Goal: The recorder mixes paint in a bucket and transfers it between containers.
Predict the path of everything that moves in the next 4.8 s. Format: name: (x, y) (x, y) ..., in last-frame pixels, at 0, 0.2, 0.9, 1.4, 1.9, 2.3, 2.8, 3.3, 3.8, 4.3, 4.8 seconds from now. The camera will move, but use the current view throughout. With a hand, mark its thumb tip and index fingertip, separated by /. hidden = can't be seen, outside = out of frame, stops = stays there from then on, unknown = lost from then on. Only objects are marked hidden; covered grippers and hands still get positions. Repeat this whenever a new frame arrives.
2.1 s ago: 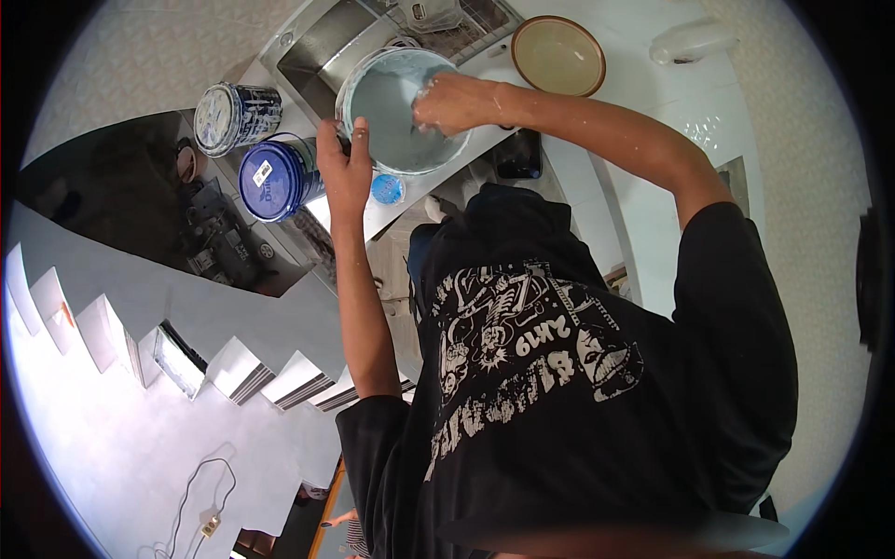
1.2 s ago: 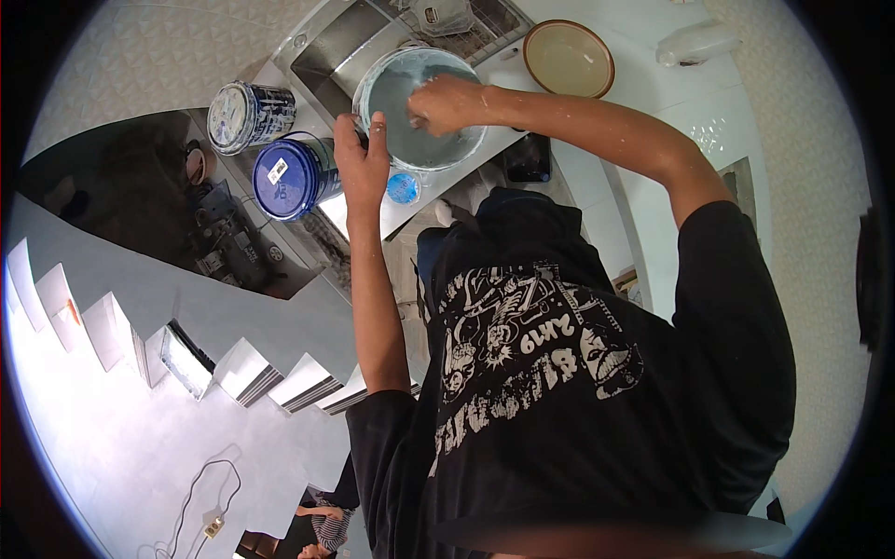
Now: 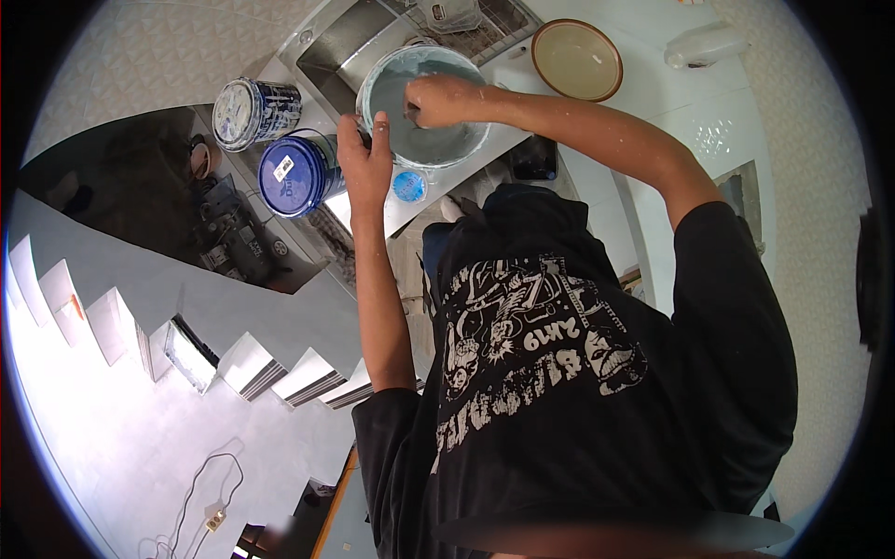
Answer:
paint-coated metal spoon: (413, 116) (413, 115) (413, 113) (414, 112) (408, 106) (403, 101) (399, 105) (395, 110) (410, 121) (404, 104) (422, 117)
right hand: (423, 116)/(422, 110) (426, 108)/(428, 100) (421, 106)/(421, 100) (422, 116)/(422, 111) (424, 105)/(427, 101) (398, 91)/(401, 86) (425, 125)/(423, 118) (406, 117)/(407, 108) (419, 121)/(417, 113) (417, 111)/(415, 103) (421, 114)/(423, 106)

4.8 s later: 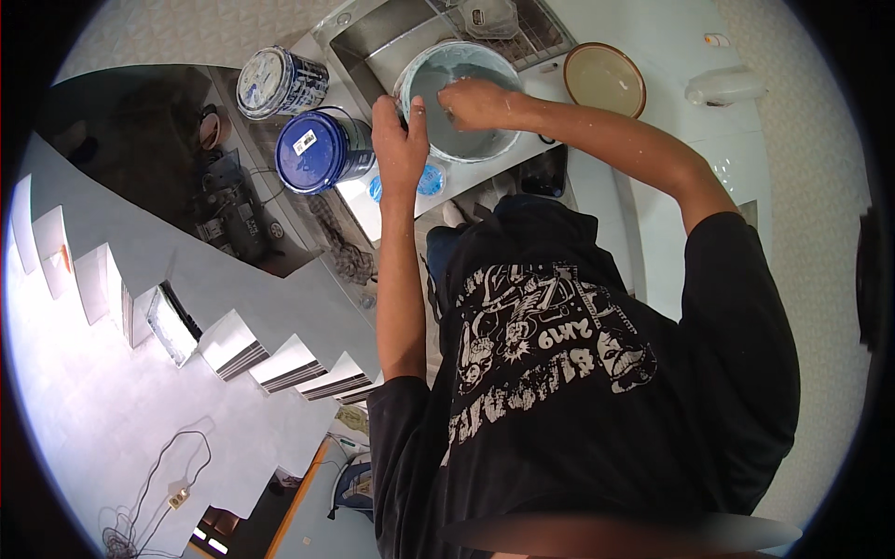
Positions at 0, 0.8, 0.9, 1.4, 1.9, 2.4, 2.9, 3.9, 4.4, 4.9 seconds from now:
paint-coated metal spoon: (450, 115) (434, 106) (426, 98) (448, 125) (449, 108) (457, 120) (446, 101) (490, 78) (484, 72) (479, 44)
left hand: (418, 100)/(402, 109) (407, 104)/(396, 114) (405, 105)/(394, 115) (397, 107)/(386, 120) (402, 111)/(394, 124) (421, 103)/(405, 116) (405, 109)/(399, 121) (411, 117)/(405, 132) (412, 117)/(403, 132) (402, 119)/(399, 134)
right hand: (450, 111)/(453, 104) (441, 111)/(446, 104) (429, 101)/(434, 97) (452, 124)/(451, 117) (458, 111)/(453, 109) (465, 117)/(458, 110) (449, 101)/(449, 97) (495, 67)/(497, 63) (490, 59)/(489, 57) (518, 36)/(511, 38)

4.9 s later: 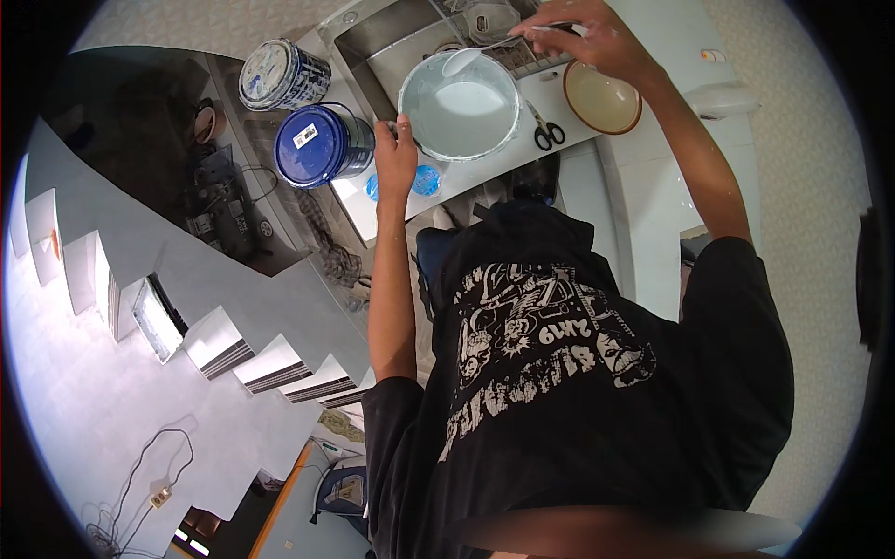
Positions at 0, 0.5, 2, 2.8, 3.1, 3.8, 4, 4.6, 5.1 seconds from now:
paint-coated metal spoon: (492, 46) (501, 77) (507, 84) (509, 85) (505, 87) (519, 77) (526, 81) stops
left hand: (406, 116)/(402, 132) (405, 117)/(403, 132) (410, 129)/(406, 144) (412, 129)/(407, 143) (411, 127)/(406, 141) (418, 124)/(409, 134) (426, 121)/(413, 129) (433, 111)/(414, 117) (372, 178)/(361, 182)
right hand: (531, 41)/(524, 43) (540, 73)/(528, 68) (528, 74)/(519, 75) (536, 78)/(527, 77) (536, 80)/(529, 81) (553, 70)/(553, 75) (563, 66)/(565, 75) (561, 57)/(559, 62) (568, 59)/(566, 64)

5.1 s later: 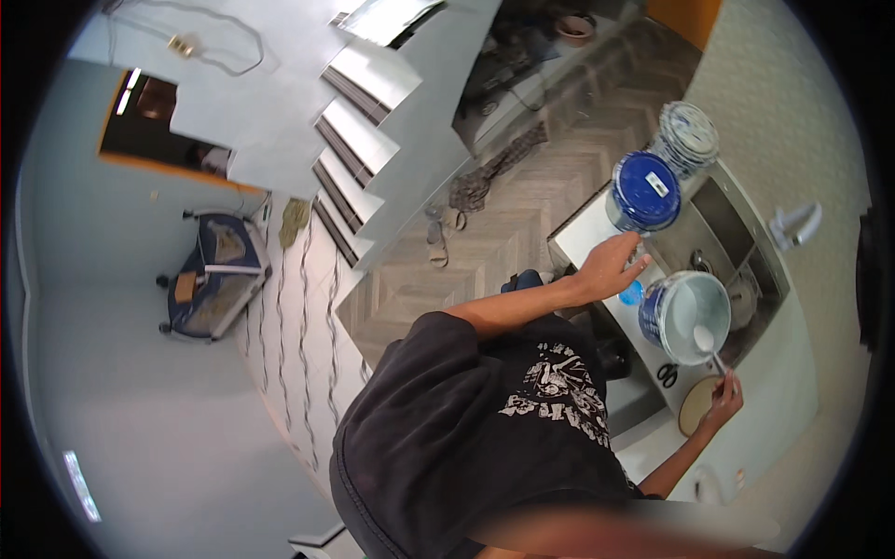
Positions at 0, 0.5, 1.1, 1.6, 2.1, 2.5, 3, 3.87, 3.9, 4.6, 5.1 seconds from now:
paint-coated metal spoon: (715, 355) (751, 348) (413, 12) (403, 37) (379, 32) (379, 32) hidden hidden hidden hidden hidden
blue bucket lid: (647, 191) (647, 191) (647, 191) (647, 191) (647, 191) (647, 191) (643, 190) (762, 274) (771, 292) (753, 373) (753, 358)
blue bucket of white paint: (636, 203) (636, 203) (636, 203) (636, 203) (636, 203) (636, 203) (634, 200) (659, 205) (660, 206) (635, 190) (635, 190)
left hand: (646, 260)/(635, 246) (480, 156)/(476, 163) (398, 166)/(397, 169) (388, 225)/(386, 228) (404, 162)/(404, 163) (544, 169)/(548, 153) (637, 186)/(619, 159) (656, 171)/(663, 165) (657, 173)/(664, 166) (566, 157)/(565, 154) (541, 168)/(540, 162)
right hand: (730, 372)/(725, 370) (768, 388)/(760, 390) (446, 8)/(446, 12) (412, 32)/(418, 41) (427, 16)/(439, 25) (664, 166)/(684, 171) (664, 187)/(672, 205) (755, 304)/(769, 298) (760, 329)/(775, 322) (737, 380)/(741, 380) (734, 354)/(741, 356)

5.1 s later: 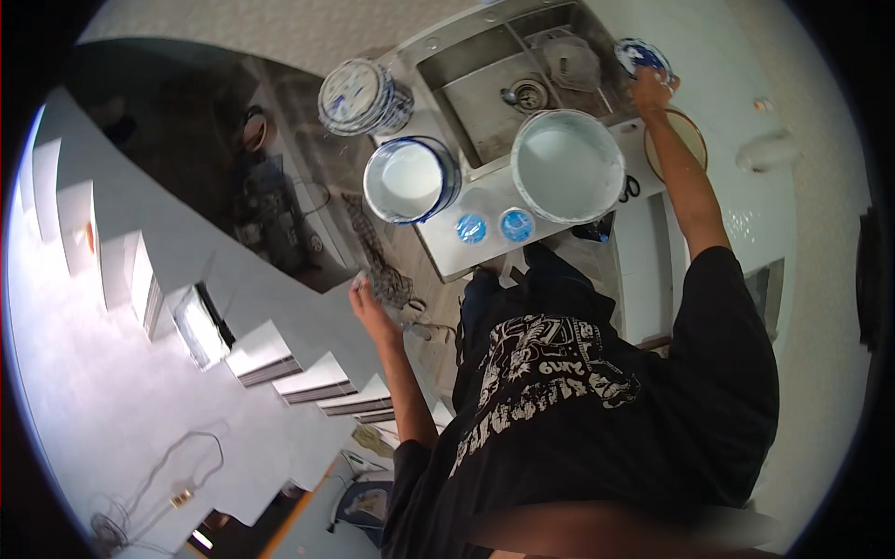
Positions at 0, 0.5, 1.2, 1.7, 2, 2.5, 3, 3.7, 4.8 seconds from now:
blue bucket of white paint: (411, 179) (411, 179) (425, 173) (396, 187) (479, 219) (671, 233) (676, 225) (667, 221) (657, 210)
left hand: (366, 282)/(362, 273) (436, 233)/(380, 208) (436, 217)/(389, 165) (415, 235)/(350, 187) (471, 299)/(374, 206) (655, 319)/(602, 189) (670, 302)/(608, 199) (676, 300)/(606, 211) (678, 291)/(609, 215)
right hand: (633, 84)/(637, 75) (568, 99)/(557, 67) (472, 123)/(448, 131) (450, 119)/(425, 128) (663, 233)/(596, 174) (764, 285)/(752, 229) (754, 241)/(733, 215) (753, 240)/(739, 198) (748, 217)/(726, 187)

